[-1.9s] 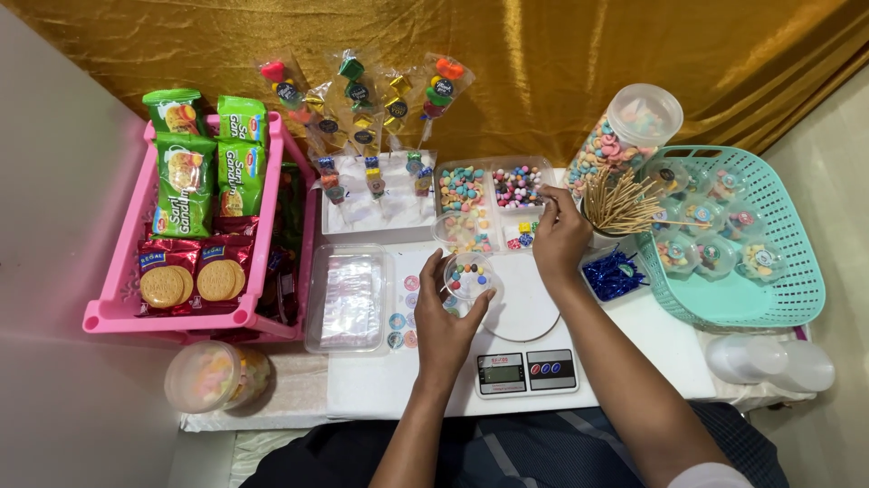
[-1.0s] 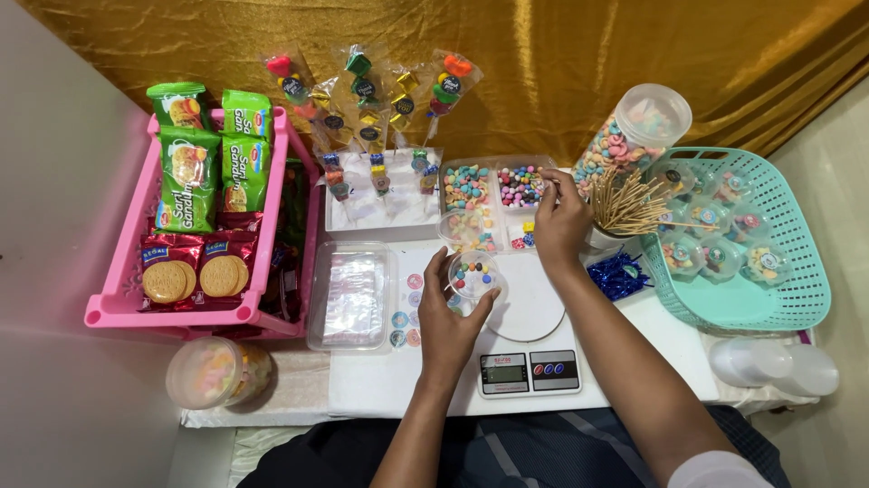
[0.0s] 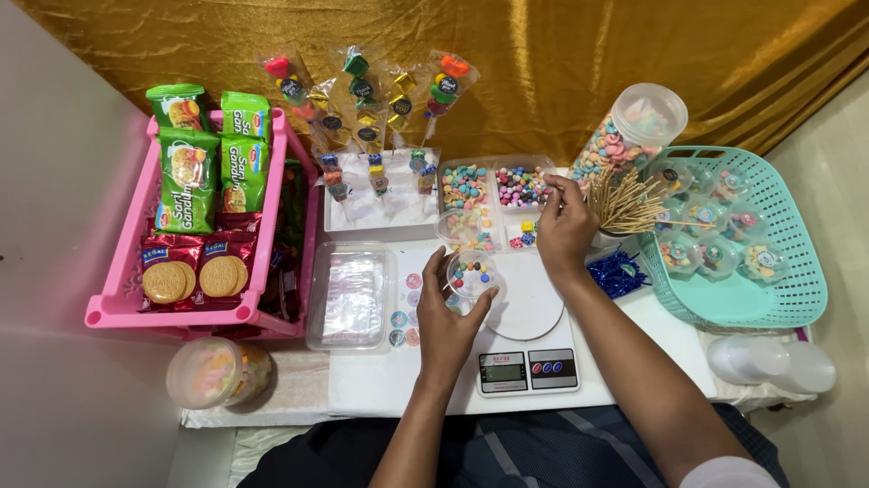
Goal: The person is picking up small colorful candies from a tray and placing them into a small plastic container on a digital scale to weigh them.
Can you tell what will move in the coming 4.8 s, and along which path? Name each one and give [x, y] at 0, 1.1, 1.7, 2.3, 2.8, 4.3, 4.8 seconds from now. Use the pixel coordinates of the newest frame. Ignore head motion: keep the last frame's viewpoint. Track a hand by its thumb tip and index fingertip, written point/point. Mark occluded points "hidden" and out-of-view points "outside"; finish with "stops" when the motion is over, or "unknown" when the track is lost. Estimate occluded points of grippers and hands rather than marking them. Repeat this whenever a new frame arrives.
pair of thin wooden sticks: [545, 184] [542, 186] [525, 268] [493, 294] [567, 190] [560, 199] [520, 281]
right hand: [558, 191]/[548, 180] [554, 194]/[544, 183] [545, 276]/[537, 273] [509, 301]/[494, 298] [580, 200]/[572, 189] [572, 211]/[562, 202] [538, 279]/[530, 276]

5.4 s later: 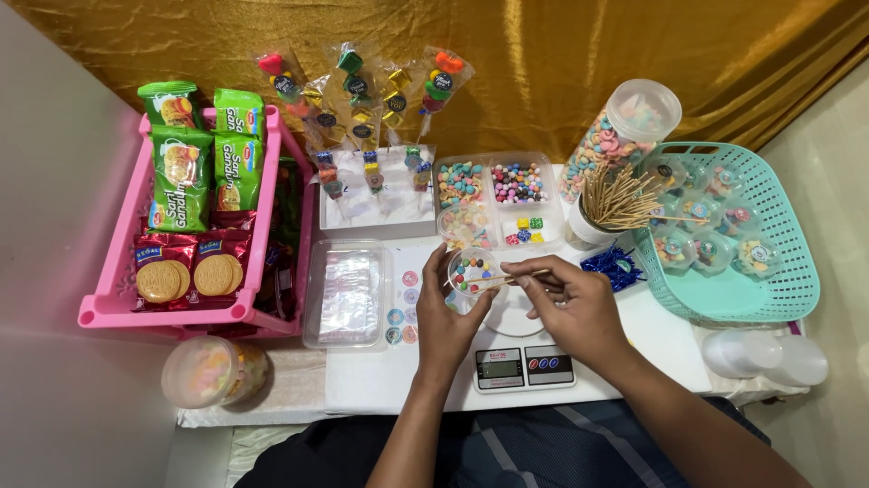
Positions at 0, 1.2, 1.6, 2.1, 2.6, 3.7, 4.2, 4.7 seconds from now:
pair of thin wooden sticks: [504, 277] [536, 195] [536, 195] [536, 194] [546, 243] [532, 185] [524, 183] [534, 188]
right hand: [522, 279]/[509, 272] [543, 200]/[537, 192] [545, 198]/[538, 190] [549, 199]/[539, 191] [561, 243]/[558, 244] [544, 189]/[534, 180] [534, 188]/[526, 179] [541, 192]/[534, 183]

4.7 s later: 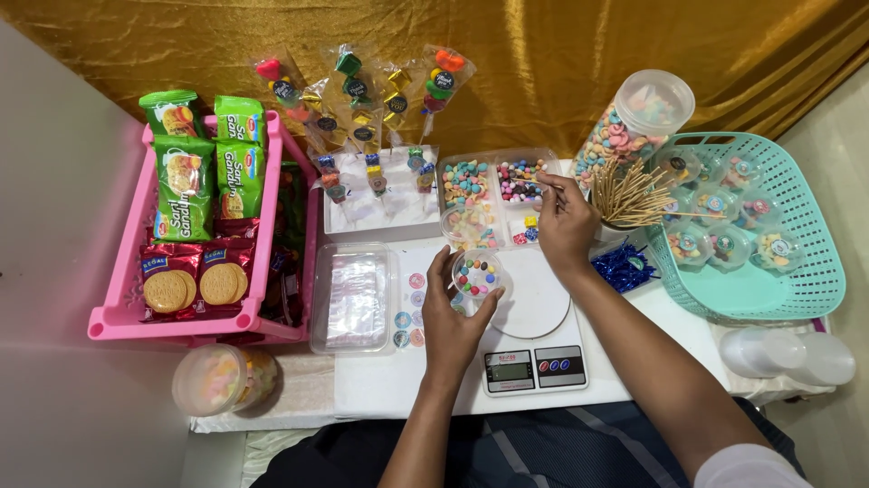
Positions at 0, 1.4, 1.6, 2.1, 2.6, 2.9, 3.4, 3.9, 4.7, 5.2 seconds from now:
pair of thin wooden sticks: [540, 184] [513, 283] [502, 289] [557, 200] [548, 184] [547, 183] [563, 203] [515, 279] [539, 176] [537, 178]
right hand: [548, 188]/[540, 179] [533, 293]/[520, 291] [524, 297]/[509, 294] [567, 208]/[560, 197] [558, 191]/[551, 178] [556, 189]/[549, 177] [573, 213]/[568, 200] [529, 281]/[521, 273] [548, 181]/[539, 170] [546, 184]/[536, 176]

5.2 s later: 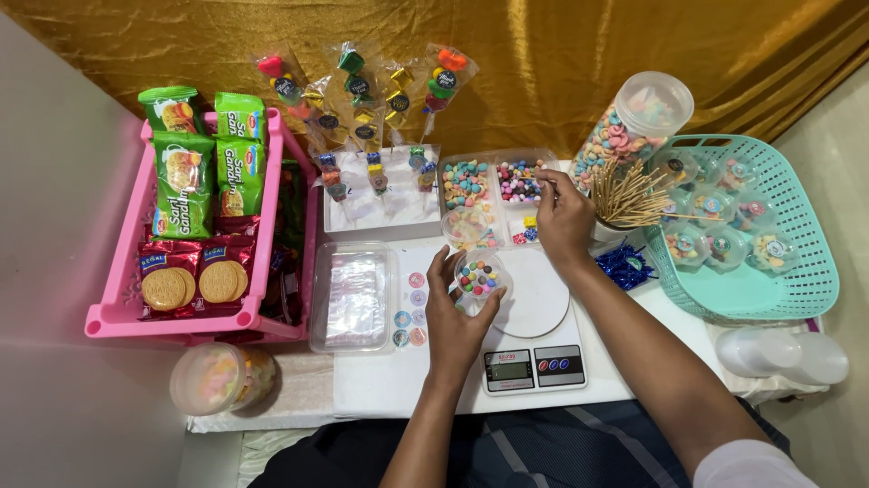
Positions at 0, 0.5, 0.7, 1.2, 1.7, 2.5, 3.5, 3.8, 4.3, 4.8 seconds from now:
pair of thin wooden sticks: [538, 179] [537, 184] [537, 181] [541, 189] [521, 275] [546, 195] [561, 210] [524, 262] [571, 213] [536, 183]
right hand: [547, 185]/[537, 177] [546, 187]/[535, 179] [546, 187]/[536, 179] [551, 197]/[541, 186] [537, 287]/[532, 284] [557, 200]/[548, 192] [574, 217]/[569, 209] [540, 264]/[534, 261] [577, 222]/[571, 215] [546, 186]/[537, 178]

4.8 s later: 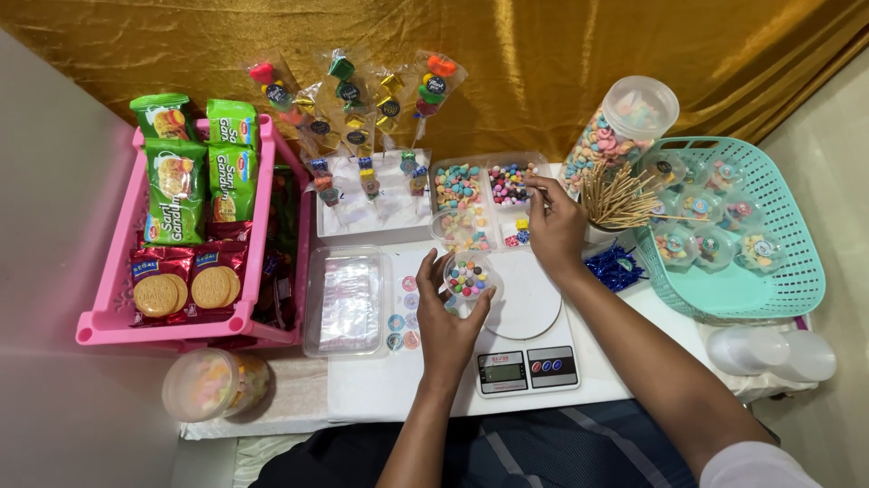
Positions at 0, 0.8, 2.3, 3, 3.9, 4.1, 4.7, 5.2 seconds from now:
pair of thin wooden sticks: [525, 187] [539, 194] [525, 181] [536, 184] [547, 236] [556, 184] [527, 183] [537, 189]
right hand: [536, 190]/[526, 182] [550, 200]/[542, 191] [534, 185]/[523, 177] [547, 192]/[539, 179] [556, 239]/[551, 234] [563, 193]/[557, 183] [536, 187]/[527, 179] [547, 197]/[538, 185]

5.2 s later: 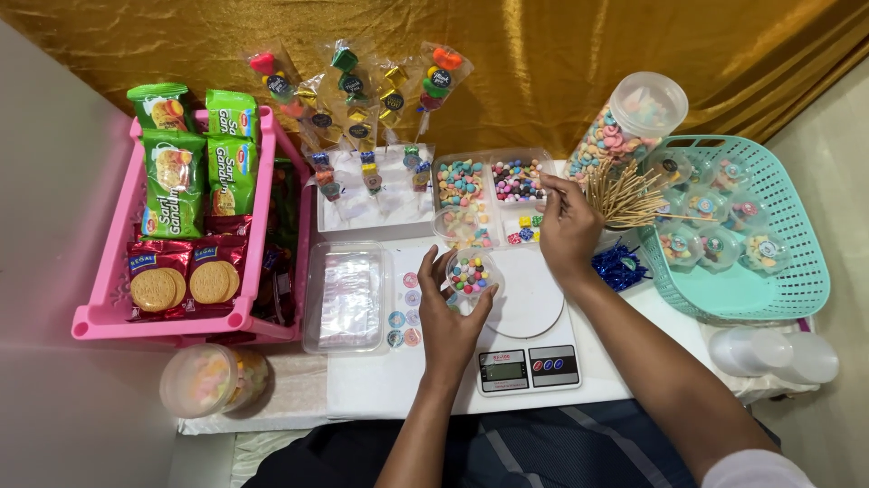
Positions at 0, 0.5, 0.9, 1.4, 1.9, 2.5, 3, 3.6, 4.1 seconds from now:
pair of thin wooden sticks: [542, 186] [515, 276] [562, 238] [544, 188] [538, 188] [540, 196] [503, 293] [563, 189] [530, 191]
right hand: [552, 194]/[543, 182] [533, 289]/[527, 288] [570, 246]/[567, 239] [553, 194]/[544, 185] [547, 192]/[538, 184] [552, 205]/[543, 194] [518, 299]/[510, 293] [570, 199]/[565, 188] [538, 194]/[531, 185]

